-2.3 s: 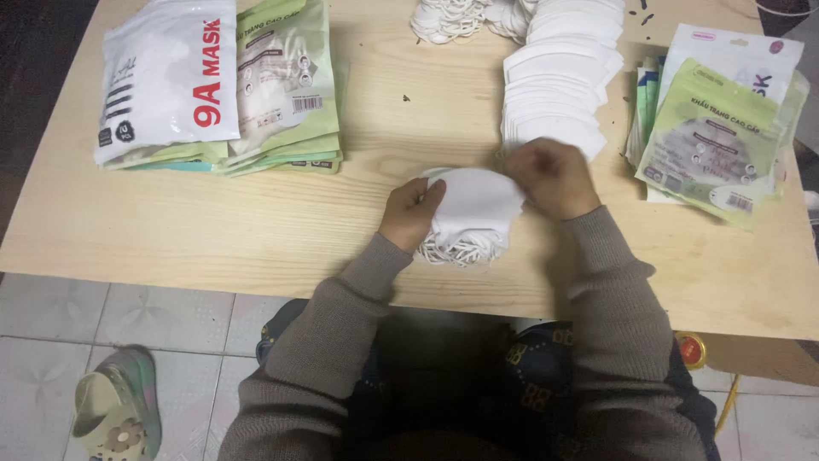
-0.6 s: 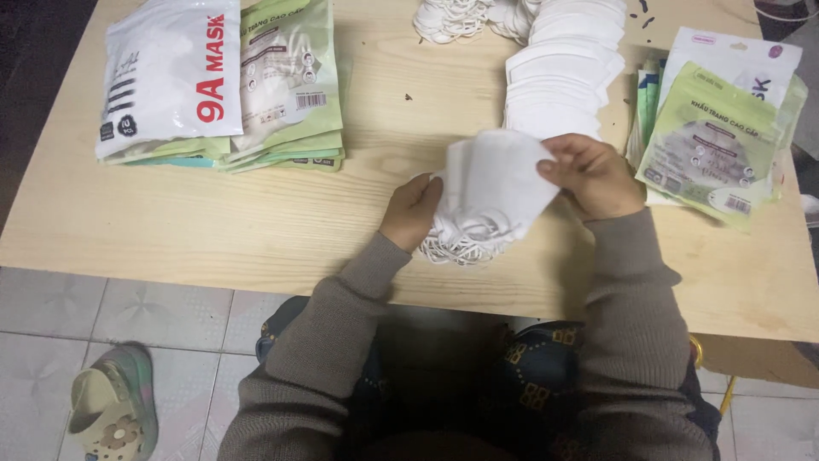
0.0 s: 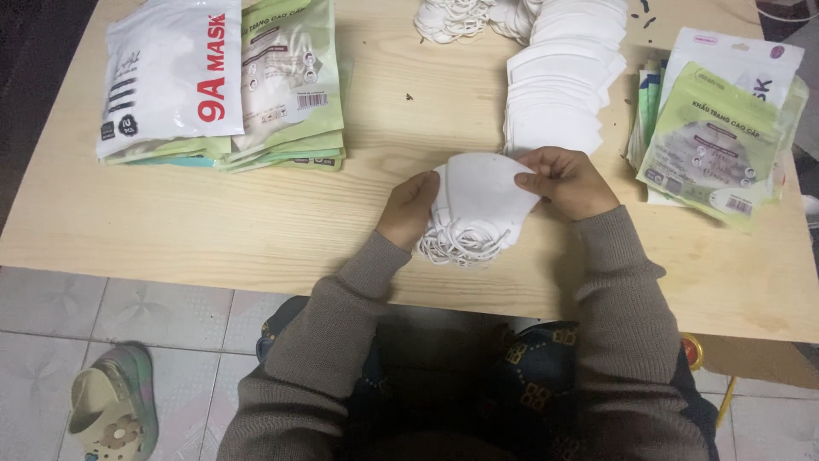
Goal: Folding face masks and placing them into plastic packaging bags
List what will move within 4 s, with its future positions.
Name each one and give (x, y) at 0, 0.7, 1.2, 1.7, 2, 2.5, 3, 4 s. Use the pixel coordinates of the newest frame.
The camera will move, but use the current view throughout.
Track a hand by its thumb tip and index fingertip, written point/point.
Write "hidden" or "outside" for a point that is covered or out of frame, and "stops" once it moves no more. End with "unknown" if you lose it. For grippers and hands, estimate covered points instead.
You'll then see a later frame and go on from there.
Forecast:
stack of white face masks: (463, 228) (467, 226) (476, 216) (475, 217) (472, 218) (472, 220) (474, 213) (467, 241)
stack of white face masks: hidden hidden hidden hidden hidden (550, 119) (548, 135) (497, 177)
white face mask: hidden (552, 132) (547, 140) (554, 146) (541, 158) (486, 196) hidden hidden
left hand: (436, 173)/(446, 173) (438, 174)/(449, 172) (440, 185)/(448, 178) (445, 195)/(446, 173) (450, 189)/(453, 182) (444, 180)/(447, 182) (446, 180)/(441, 182) (432, 160)/(438, 147)
right hand: (508, 180)/(508, 165) (514, 175)/(512, 172) (563, 140)/(588, 114) (584, 136)/(597, 127) (569, 132)/(577, 130) (543, 141)/(547, 140) (564, 138)/(598, 113) (546, 148)/(556, 138)

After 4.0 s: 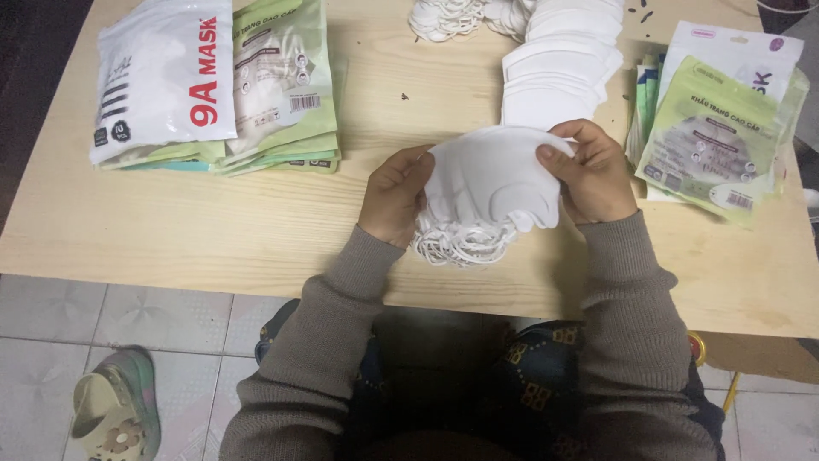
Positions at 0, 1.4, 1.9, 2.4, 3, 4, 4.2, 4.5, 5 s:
stack of white face masks: (463, 241) (463, 241) (463, 241) (463, 241) (463, 241) (464, 231) (474, 229) (536, 146) hidden
stack of white face masks: (493, 177) (483, 186) (478, 185) (482, 178) (456, 185) (418, 144) (426, 151) (453, 177) (461, 203)
left hand: (427, 161)/(433, 147) (423, 160)/(438, 159) (412, 158)/(426, 156) (412, 161)/(429, 160) (428, 163)/(438, 153) (376, 134)/(380, 120) (384, 139)/(387, 127) (413, 156)/(416, 143) (439, 178)/(445, 169)
right hand: (542, 146)/(552, 136) (521, 154)/(531, 147) (516, 155)/(521, 150) (529, 149)/(536, 143) (560, 132)/(566, 127) (450, 223)/(466, 163) (460, 219)/(475, 161) (539, 150)/(573, 91) (570, 132)/(566, 125)

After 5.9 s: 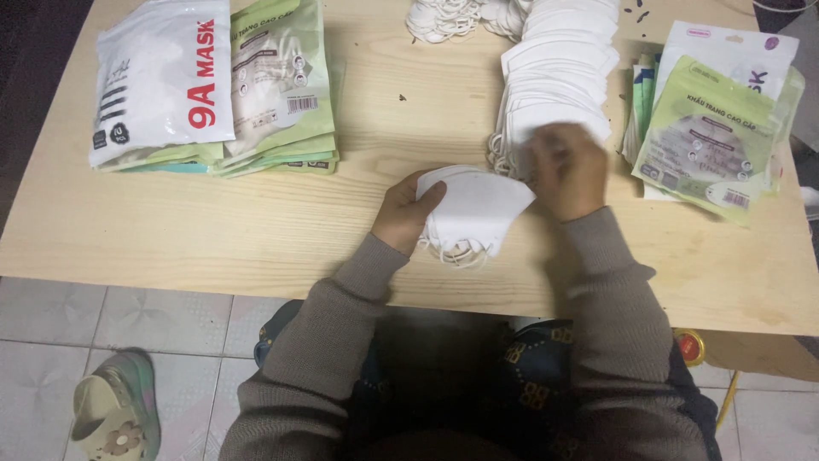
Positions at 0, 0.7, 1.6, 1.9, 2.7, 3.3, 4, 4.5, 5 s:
white face mask: hidden (549, 141) (475, 205) hidden hidden hidden hidden hidden hidden
white face mask: hidden hidden (542, 141) (545, 144) (550, 145) (473, 202) hidden hidden hidden
white face mask: hidden hidden hidden hidden hidden (552, 133) (544, 151) (537, 152) (475, 205)
right hand: (534, 140)/(535, 132) (585, 130)/(595, 126) (549, 142)/(573, 111) (561, 154)/(592, 115) (592, 126)/(605, 117) (491, 183)/(496, 174) (567, 147)/(584, 124) (574, 133)/(584, 127) (498, 183)/(500, 172)

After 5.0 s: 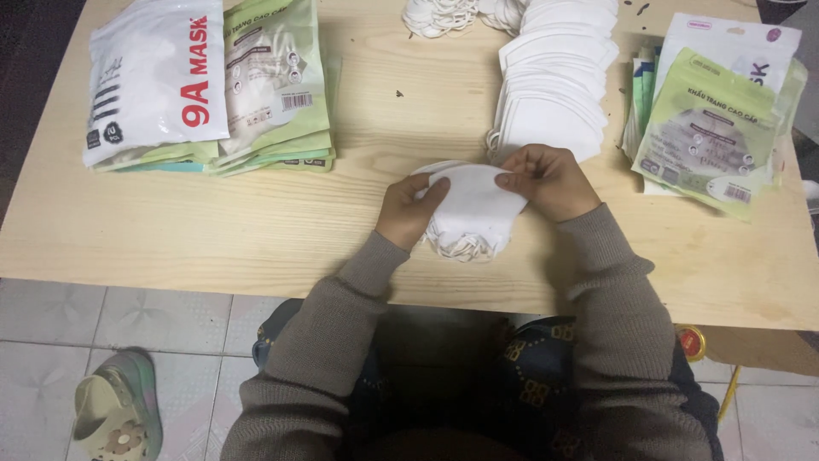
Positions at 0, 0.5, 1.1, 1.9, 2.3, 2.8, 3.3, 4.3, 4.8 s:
stack of white face masks: (467, 211) (469, 208) (459, 200) (462, 204) (451, 201) (463, 202) (465, 201) (451, 205) (463, 200)
white face mask: (553, 125) (545, 137) (544, 139) (474, 186) (506, 160) (469, 192) hidden hidden hidden
white face mask: hidden hidden hidden hidden hidden (552, 122) (544, 132) (493, 179) (469, 192)
left hand: (449, 179)/(450, 179) (442, 177)/(446, 177) (425, 169)/(429, 157) (427, 162)/(442, 156) (426, 169)/(437, 162) (424, 163)/(438, 156) (431, 168)/(441, 160) stops
right hand: (496, 180)/(499, 169) (561, 149)/(585, 114) (577, 127)/(589, 121) (500, 166)/(507, 154) (542, 140)/(552, 133) (491, 170)/(496, 160) (555, 148)/(586, 108) (518, 159)/(524, 153) (523, 143)/(523, 136)

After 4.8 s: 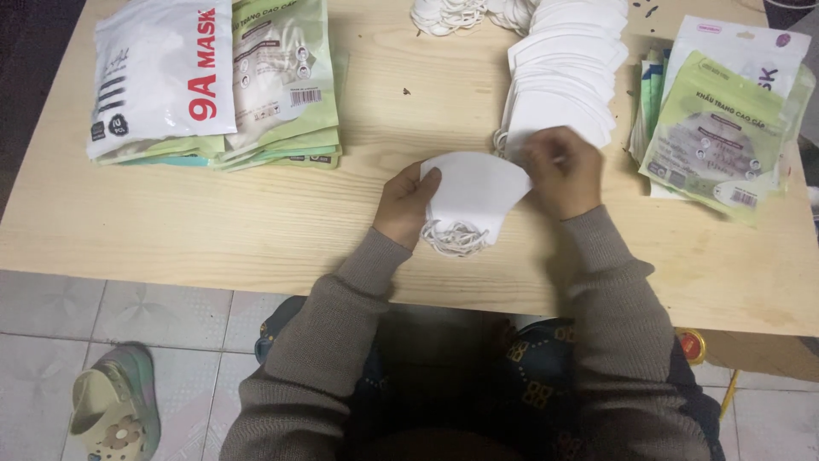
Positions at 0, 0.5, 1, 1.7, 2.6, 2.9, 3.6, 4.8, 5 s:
white face mask: (558, 118) (552, 132) (554, 131) (555, 135) (476, 196) (479, 193) hidden hidden hidden
white face mask: hidden hidden hidden hidden hidden (552, 120) (550, 139) (481, 192) (478, 195)
right hand: (530, 143)/(531, 137) (563, 149)/(601, 109) (597, 137)/(598, 121) (595, 137)/(600, 127) (502, 175)/(506, 167) (537, 143)/(552, 130) (586, 134)/(590, 130) (504, 164)/(502, 157) (497, 171)/(496, 163)

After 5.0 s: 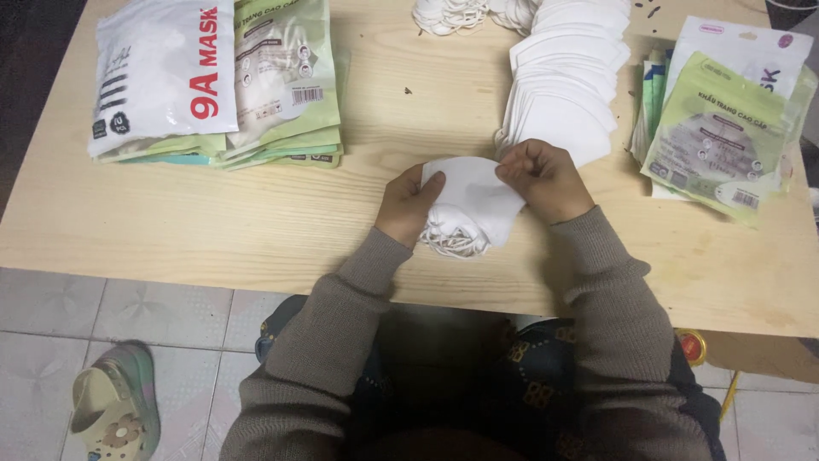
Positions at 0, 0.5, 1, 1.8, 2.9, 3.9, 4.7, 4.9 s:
white face mask: (561, 128) (552, 136) (555, 134) (471, 193) hidden hidden hidden hidden
white face mask: hidden hidden hidden (562, 124) (558, 126) (482, 184) hidden hidden
white face mask: hidden hidden hidden hidden hidden (559, 111) (571, 122) (571, 131)
left hand: (442, 172)/(446, 164) (435, 180)/(426, 148) (434, 186)/(447, 177) (446, 168)/(447, 169) (433, 167)/(441, 155) (436, 163)/(444, 154) (430, 169)/(440, 165) (429, 168)/(438, 164)
right hand: (498, 171)/(498, 164) (566, 153)/(600, 117) (595, 129)/(599, 124) (488, 173)/(491, 167) (605, 114)/(614, 119) (548, 134)/(551, 125) (620, 112)/(633, 114) (612, 119)/(633, 115)

